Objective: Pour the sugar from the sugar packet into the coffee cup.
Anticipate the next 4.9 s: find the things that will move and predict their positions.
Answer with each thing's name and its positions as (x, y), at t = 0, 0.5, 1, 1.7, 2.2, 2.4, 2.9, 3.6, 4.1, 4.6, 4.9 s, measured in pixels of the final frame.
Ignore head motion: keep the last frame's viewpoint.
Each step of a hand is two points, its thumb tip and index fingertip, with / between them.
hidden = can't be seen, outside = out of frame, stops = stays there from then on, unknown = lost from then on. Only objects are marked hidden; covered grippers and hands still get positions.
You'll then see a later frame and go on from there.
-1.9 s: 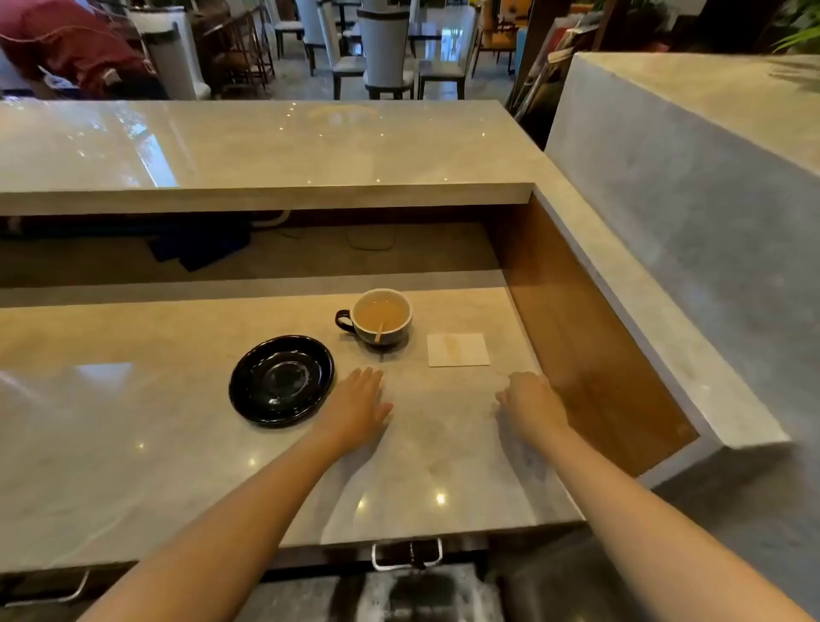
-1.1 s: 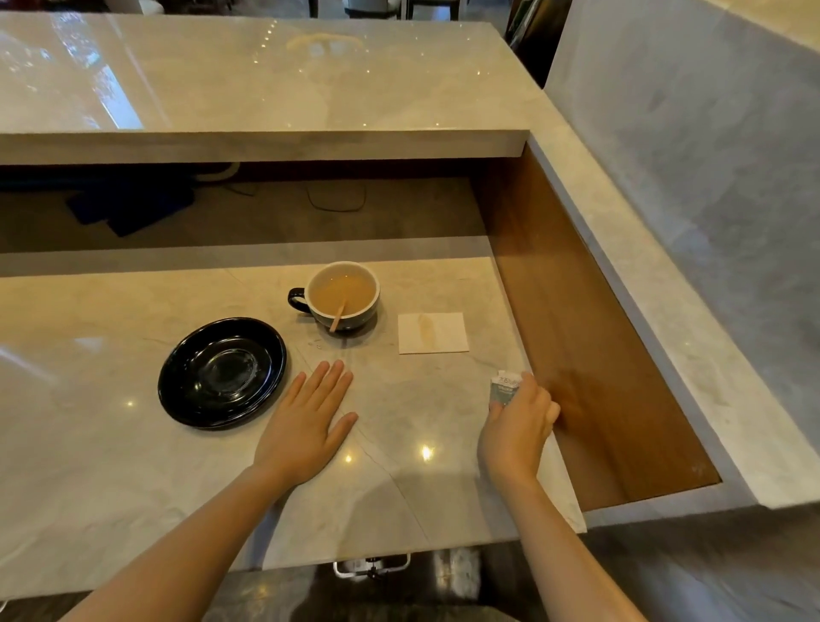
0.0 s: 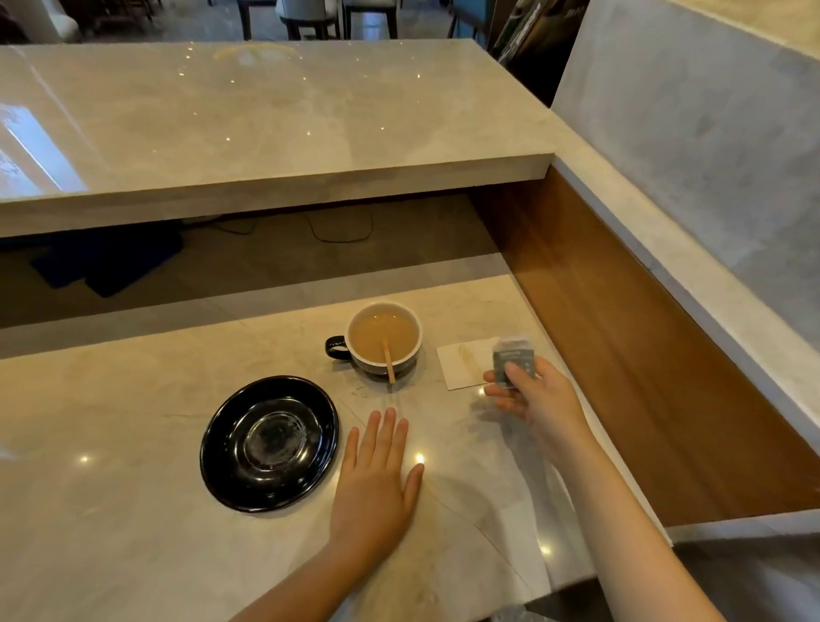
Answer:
green and white sugar packet: (514, 360) (411, 299) (408, 305) (410, 302) (404, 303) (403, 302) (408, 303) (413, 301) (418, 298) (436, 303) (455, 309)
right hand: (508, 366)/(499, 362) (420, 304)/(418, 298) (413, 307)/(415, 305) (407, 303)/(408, 301) (416, 310)/(406, 303) (416, 306)/(412, 302) (414, 305)/(405, 308) (404, 302)/(406, 314) (417, 290)/(412, 311) (434, 308)/(422, 305) (447, 323)/(441, 301)

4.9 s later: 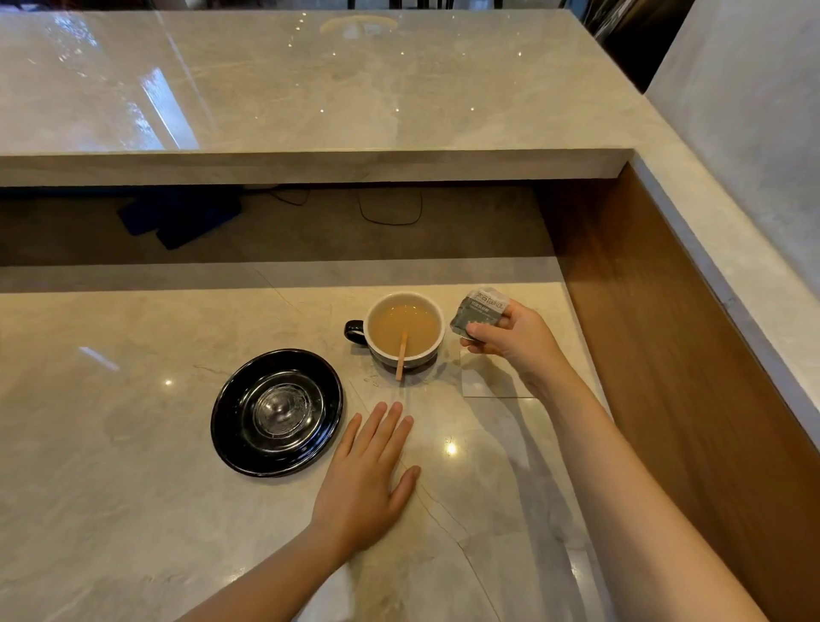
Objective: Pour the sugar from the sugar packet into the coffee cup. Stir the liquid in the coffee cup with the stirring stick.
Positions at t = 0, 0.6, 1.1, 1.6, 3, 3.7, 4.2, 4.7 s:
green and white sugar packet: (479, 313) (546, 428) (575, 467) (567, 473) (559, 468) stops
wooden stirring stick: (401, 355) (401, 355) (401, 355) (401, 355) (430, 316) (424, 303) (429, 331) (436, 305)
right hand: (468, 327)/(468, 301) (547, 416)/(544, 417) (578, 454)/(575, 446) (567, 464)/(563, 448) (436, 296)/(431, 303) (442, 276)/(430, 286) (452, 300)/(438, 311) (451, 279)/(441, 287)

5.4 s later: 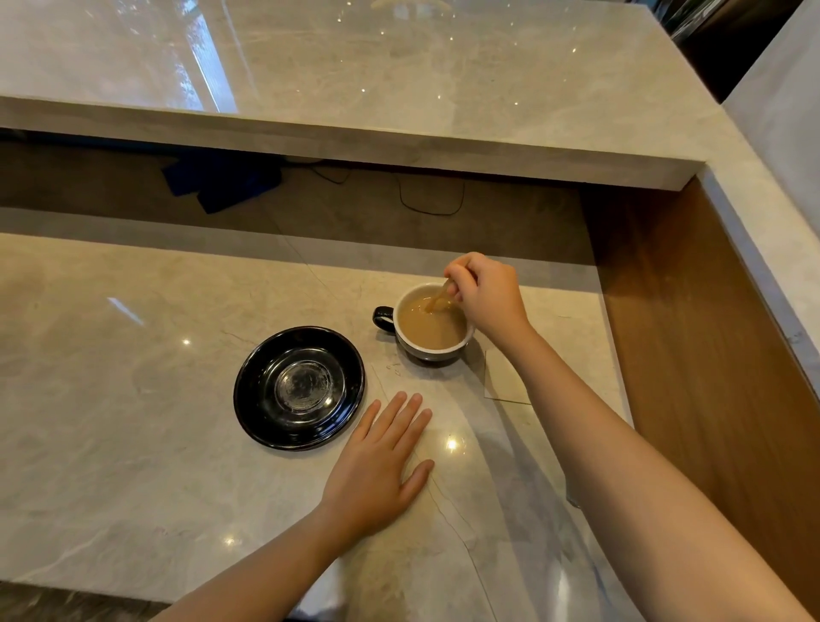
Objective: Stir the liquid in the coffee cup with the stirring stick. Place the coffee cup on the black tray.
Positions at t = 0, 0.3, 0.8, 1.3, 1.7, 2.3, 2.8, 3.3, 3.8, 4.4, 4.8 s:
wooden stirring stick: (442, 294) (471, 302) (432, 308) (462, 303) (480, 311) (493, 309) (521, 308) (542, 382) (525, 401) stops
right hand: (453, 263)/(443, 273) (485, 274)/(477, 283) (440, 280)/(434, 287) (480, 276)/(471, 283) (498, 284)/(488, 294) (513, 289)/(500, 297) (559, 298)/(539, 294) (558, 426)/(544, 411) (539, 430)/(540, 441) (523, 428)/(523, 435) (525, 431)/(529, 436)

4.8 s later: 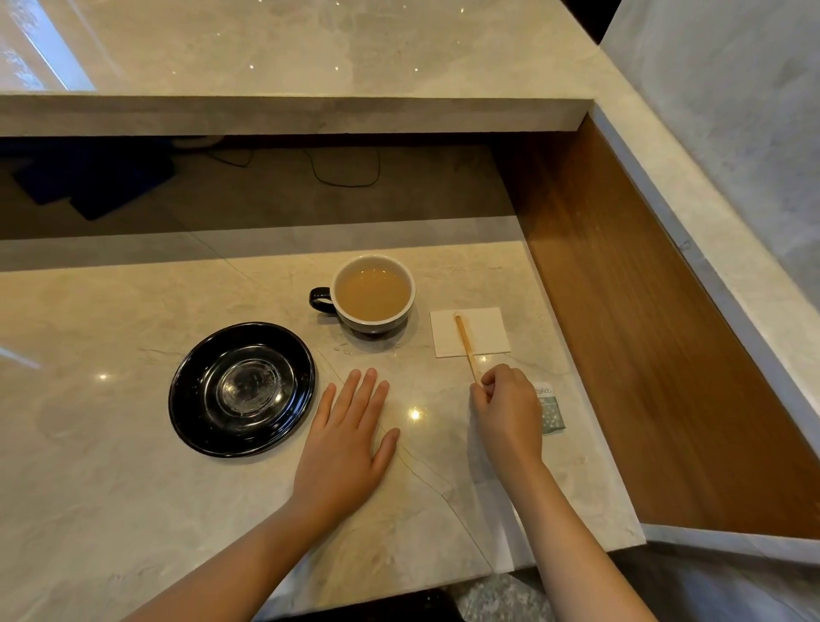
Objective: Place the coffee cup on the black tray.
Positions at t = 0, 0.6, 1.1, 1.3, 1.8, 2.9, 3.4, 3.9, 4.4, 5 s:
black coffee cup with white interior: (373, 294) (373, 294) (373, 294) (373, 294) (370, 293) (377, 285) (340, 291) (262, 338) (220, 376) (225, 372)
left hand: (396, 427)/(383, 379) (386, 407)/(384, 372) (302, 305)/(296, 273) (320, 298)/(320, 288) (331, 291)/(324, 311) (337, 282)/(325, 297) (298, 299)/(285, 317) (216, 347)/(203, 369) (179, 388)/(169, 412) (187, 383)/(173, 401)
right hand: (478, 380)/(482, 384) (401, 407)/(413, 367) (387, 416)/(413, 366) (387, 417)/(412, 366) (387, 417)/(410, 363) (386, 414)/(410, 363) (387, 415)/(412, 365) (387, 418)/(413, 367) (387, 418)/(411, 366) (327, 389)/(326, 379)

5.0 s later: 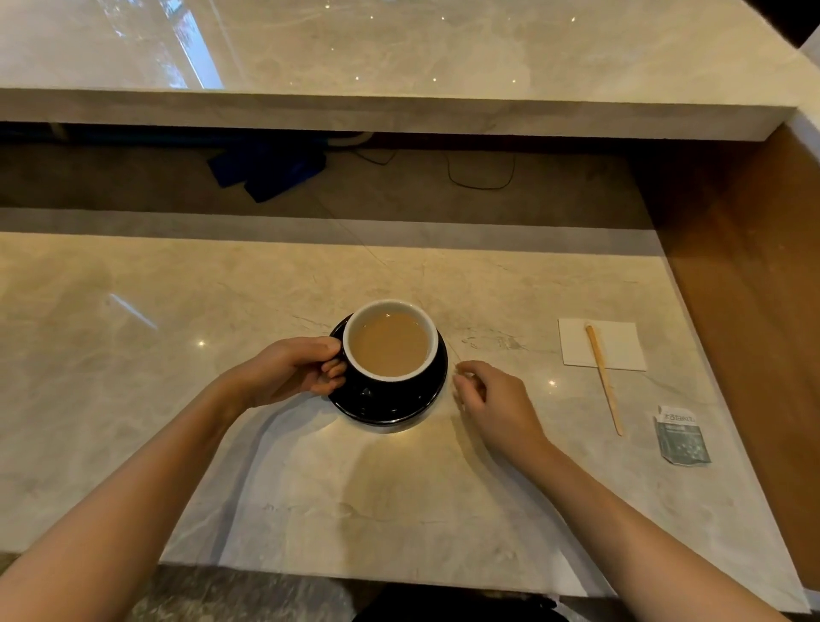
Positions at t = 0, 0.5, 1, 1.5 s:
left hand: (348, 349)/(330, 363) (342, 347)/(326, 363) (338, 348)/(332, 374) (328, 364)/(352, 343)
right hand: (459, 376)/(454, 367) (445, 375)/(431, 381) (448, 374)/(435, 367) (449, 374)/(435, 368)

